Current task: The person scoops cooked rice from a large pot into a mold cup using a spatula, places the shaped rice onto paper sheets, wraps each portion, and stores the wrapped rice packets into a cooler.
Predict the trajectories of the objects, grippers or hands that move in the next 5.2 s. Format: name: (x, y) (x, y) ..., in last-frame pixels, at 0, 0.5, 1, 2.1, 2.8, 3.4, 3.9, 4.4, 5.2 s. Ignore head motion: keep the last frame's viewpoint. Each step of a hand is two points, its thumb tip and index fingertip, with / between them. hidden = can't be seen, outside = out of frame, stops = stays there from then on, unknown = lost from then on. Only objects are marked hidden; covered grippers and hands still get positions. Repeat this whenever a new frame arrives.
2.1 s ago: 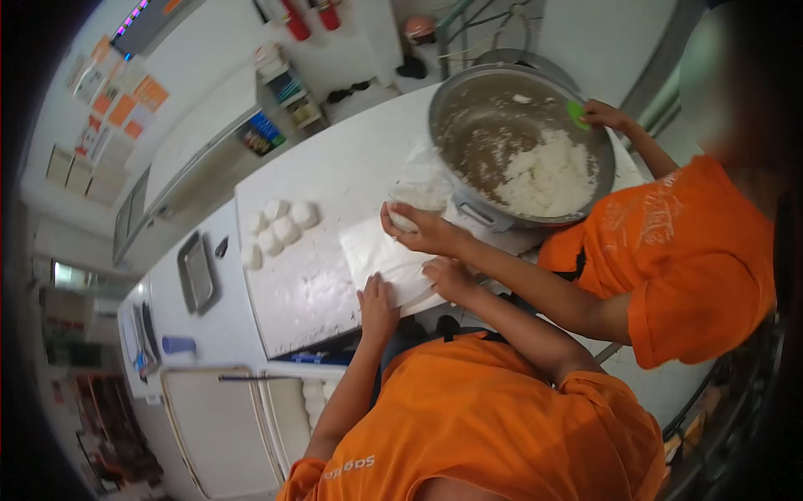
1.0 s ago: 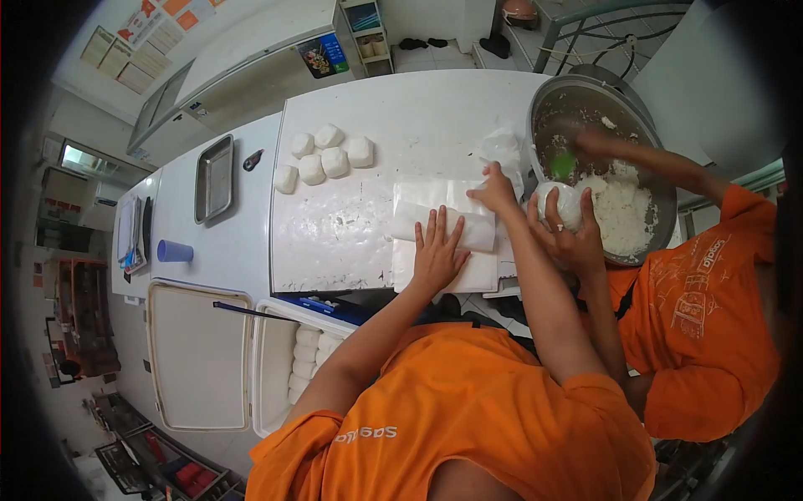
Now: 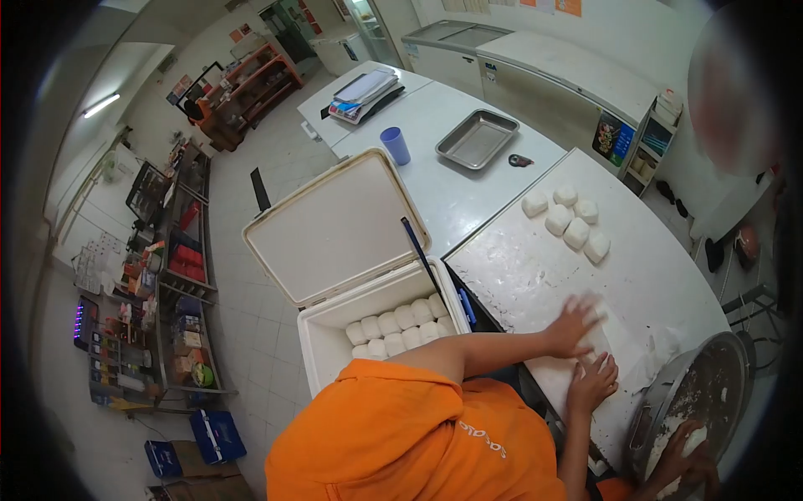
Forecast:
paper-wrapped rice portion: (592, 347) (599, 355) (601, 356) (379, 336) hidden hidden hidden hidden hidden
left hand: (591, 343)/(599, 311) (594, 339)/(599, 331) (597, 351)/(595, 350) (393, 338)/(377, 325) (456, 350)/(434, 324) (561, 377)/(573, 366) (554, 369)/(567, 367) stops
right hand: (587, 366)/(607, 354) (609, 369)/(610, 372) (608, 357)/(604, 363) (524, 364)/(530, 338) (579, 383)/(585, 372) (589, 387)/(592, 385) (581, 408)/(587, 394) stops

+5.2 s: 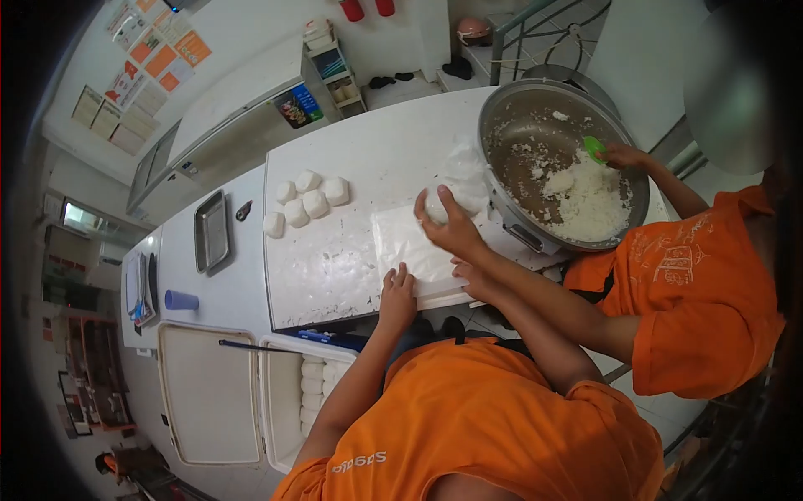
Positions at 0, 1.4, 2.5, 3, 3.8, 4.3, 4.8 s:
paper-wrapped rice portion: (420, 252) (413, 242) (422, 241) (422, 224) (305, 365) (324, 372) (338, 377)
left hand: (409, 293)/(411, 278) (445, 268)/(426, 238) (404, 237)/(401, 235) (430, 232)/(418, 220) (306, 357)/(299, 360) (344, 380)/(344, 380) (353, 377)/(343, 390)
right hand: (457, 283)/(452, 274) (422, 229)/(419, 224) (441, 231)/(442, 231) (421, 232)/(427, 228) (342, 307)/(335, 277) (405, 302)/(403, 286) (491, 304)/(488, 293)

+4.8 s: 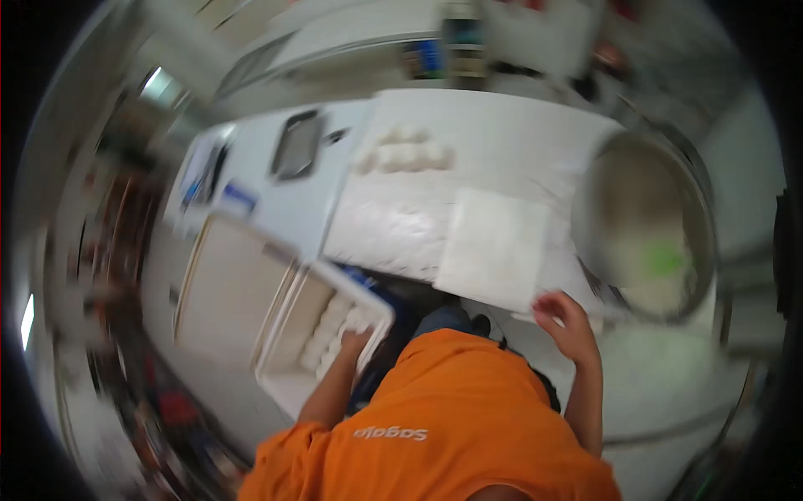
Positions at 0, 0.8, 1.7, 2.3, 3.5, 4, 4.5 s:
green rice spatula: (664, 261) (664, 261) (635, 276) (629, 271) (681, 230) (628, 254) (643, 288)
white mold cup: (621, 248) (621, 248) (626, 222) (614, 245) (648, 235) (634, 216) (620, 199)
left hand: (373, 328)/(357, 336) (561, 269)/(566, 249) (627, 230)/(622, 203) (611, 240)/(599, 221) (646, 221)/(649, 212) (639, 226)/(615, 195) (630, 209)/(620, 182)
right hand: (537, 317)/(539, 306) (696, 250)/(697, 243) (652, 276)/(648, 275) (644, 272)/(653, 278) (692, 247)/(688, 250) (641, 251)/(638, 248) (651, 293)/(647, 290)

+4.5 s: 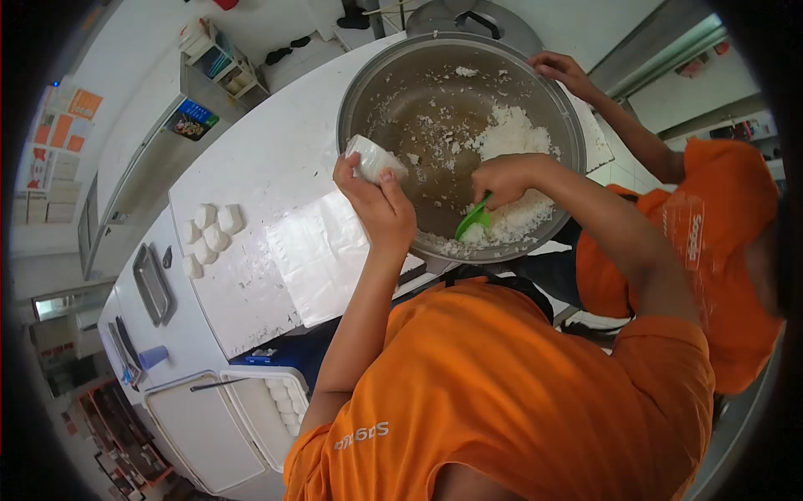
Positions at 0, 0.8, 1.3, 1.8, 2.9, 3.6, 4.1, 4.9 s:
green rice spatula: (474, 219) (480, 133) (461, 155) (271, 322) stops
white mold cup: (373, 163) (429, 160) (361, 206) (283, 245) hidden (455, 261) stops
left hand: (381, 173)/(351, 155) (401, 139)/(412, 137) (316, 209)/(350, 179) (285, 243)/(272, 230) (339, 325)/(331, 317) (348, 308)/(321, 284) (338, 285)/(307, 260) (317, 300)/(305, 281)
right hand: (494, 210)/(489, 207) (499, 174)/(499, 133) (479, 157)/(479, 146) (404, 222)/(411, 220) (343, 271)/(345, 267) (336, 253)/(345, 252) (319, 220)/(337, 207) (302, 277)/(305, 258)

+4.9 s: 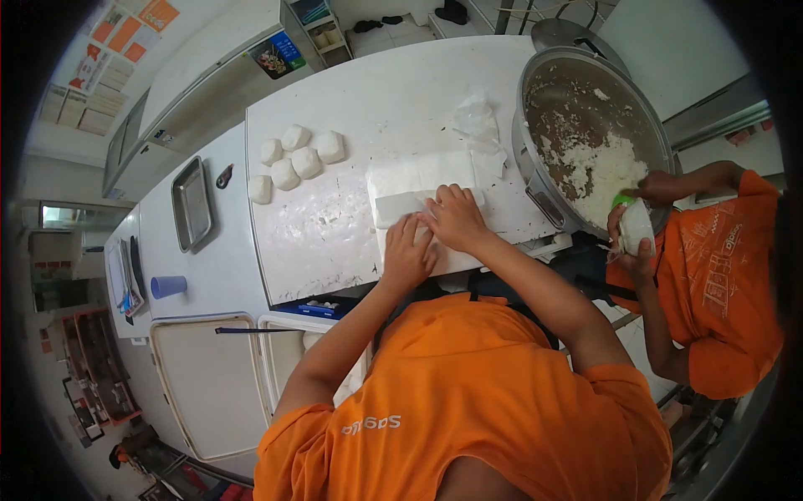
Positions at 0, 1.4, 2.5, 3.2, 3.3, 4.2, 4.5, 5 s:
paper-wrapped rice portion: (427, 210) (399, 218) hidden hidden hidden hidden hidden hidden
left hand: (433, 250)/(427, 226) (413, 214)/(385, 212) (327, 366)/(307, 366) (431, 262)/(431, 244) (435, 266)/(435, 247) (436, 250)/(432, 234) (432, 253)/(435, 238) (431, 249)/(430, 242)
right hand: (426, 221)/(433, 202) (412, 232)/(411, 221) (408, 278)/(395, 269) (358, 296)/(349, 278) (440, 268)/(437, 257) (453, 248)/(453, 238) (455, 246)/(454, 241) (451, 241)/(451, 239)

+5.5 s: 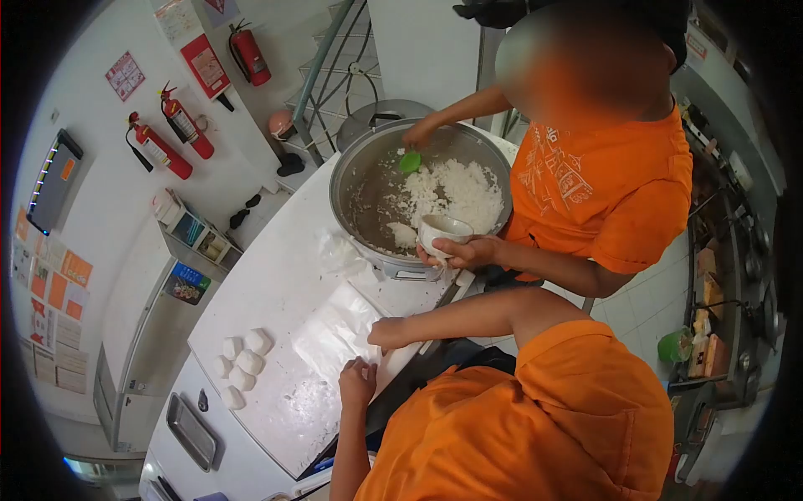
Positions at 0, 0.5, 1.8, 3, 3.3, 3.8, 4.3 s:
white paper sheet: (343, 338) (341, 338) (357, 325) (350, 326) stops
left hand: (373, 365)/(366, 368) (369, 365)/(367, 365) (365, 383)/(354, 371) (370, 388)/(355, 377) stops
right hand: (385, 356)/(383, 343) (383, 359)/(384, 343) (396, 342)/(385, 342) (400, 343)/(387, 342) stops

